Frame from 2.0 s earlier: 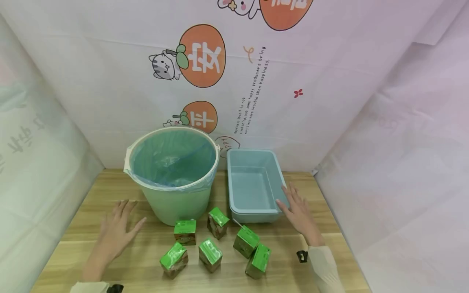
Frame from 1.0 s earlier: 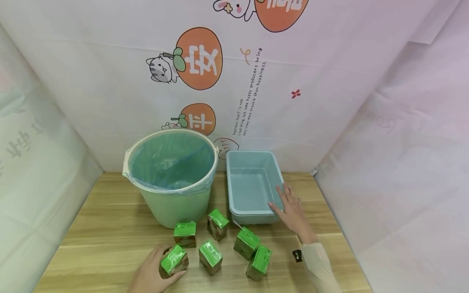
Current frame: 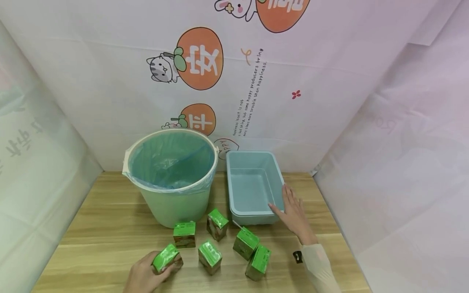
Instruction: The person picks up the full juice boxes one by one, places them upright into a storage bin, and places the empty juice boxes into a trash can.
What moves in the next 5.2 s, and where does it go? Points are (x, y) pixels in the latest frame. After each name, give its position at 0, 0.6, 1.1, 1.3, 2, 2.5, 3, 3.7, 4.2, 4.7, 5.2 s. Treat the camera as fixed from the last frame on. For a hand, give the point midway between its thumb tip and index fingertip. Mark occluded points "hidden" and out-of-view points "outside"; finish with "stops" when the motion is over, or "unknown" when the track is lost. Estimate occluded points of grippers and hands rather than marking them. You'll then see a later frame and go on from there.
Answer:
green juice box: (168, 260) (164, 246) (197, 223) (210, 215) (240, 198) (251, 187) (253, 186) (248, 199) (251, 203) stops
left hand: (174, 262) (170, 246) (203, 223) (216, 212) (245, 194) (258, 181) (260, 181) (252, 196) (254, 202) stops

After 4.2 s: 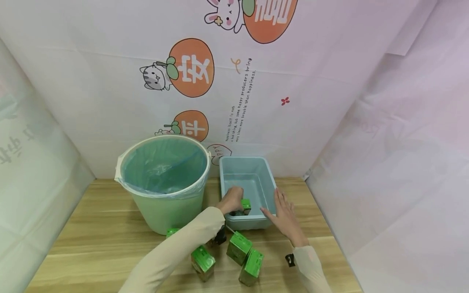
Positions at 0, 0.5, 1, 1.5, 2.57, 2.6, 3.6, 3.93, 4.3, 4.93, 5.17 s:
left hand: (246, 206) (247, 206) (250, 205) (244, 199) (218, 231) (218, 233) (211, 266) (210, 262) stops

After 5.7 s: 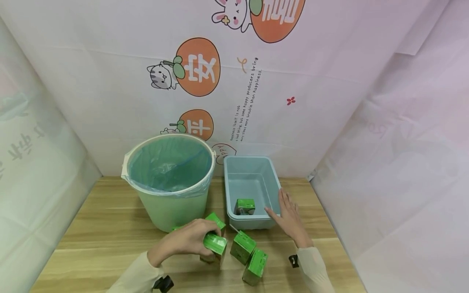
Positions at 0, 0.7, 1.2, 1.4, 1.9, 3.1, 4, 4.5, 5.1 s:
green juice box: (214, 248) (232, 223) (259, 199) (267, 194) (274, 191) (268, 204) (267, 209) stops
left hand: (220, 246) (242, 219) (268, 193) (275, 188) (283, 185) (271, 204) (270, 208) (268, 201) (259, 194)

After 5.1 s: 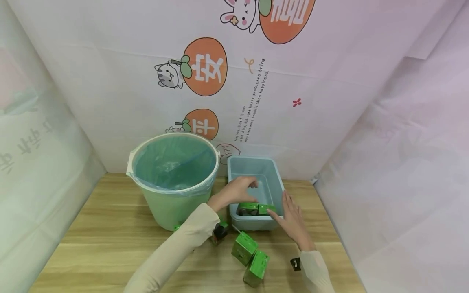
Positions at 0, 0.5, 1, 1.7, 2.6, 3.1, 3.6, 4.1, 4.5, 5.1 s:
green juice box: (178, 228) (178, 228) (178, 228) (189, 236) (186, 236) (186, 237) (189, 236) (200, 229) (216, 222) (242, 203)
left hand: (263, 196) (246, 205) (222, 220) (198, 235) (191, 234) (190, 234) (194, 232) (206, 223) (221, 214) (248, 192)

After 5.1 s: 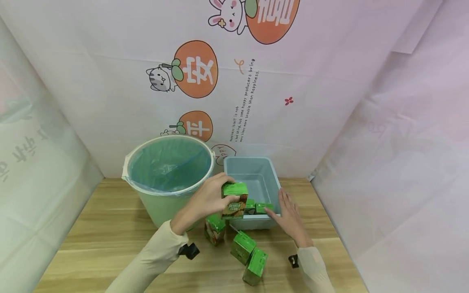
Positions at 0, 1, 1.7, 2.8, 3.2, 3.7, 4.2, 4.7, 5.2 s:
green juice box: (234, 200) (249, 178) (247, 186) (241, 191) stops
left hand: (243, 191) (259, 171) (250, 180) (246, 190) (249, 186) (250, 181) (249, 179) (244, 186) (234, 198)

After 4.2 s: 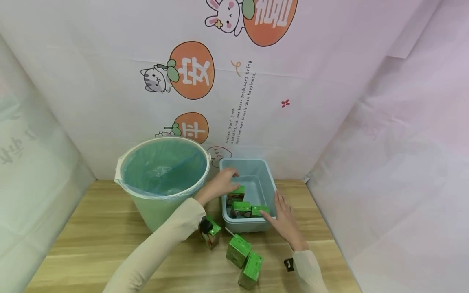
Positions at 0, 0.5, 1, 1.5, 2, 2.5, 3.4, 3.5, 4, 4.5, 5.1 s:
green juice box: (212, 234) (212, 234) (212, 234) (212, 234) (212, 231) (211, 234) (210, 236) (210, 235) (209, 228) (213, 220) (228, 206)
left hand: (245, 182) (240, 189) (230, 201) (220, 213) (218, 223) (218, 229) (216, 229) (216, 228) (215, 223) (221, 215) (238, 197)

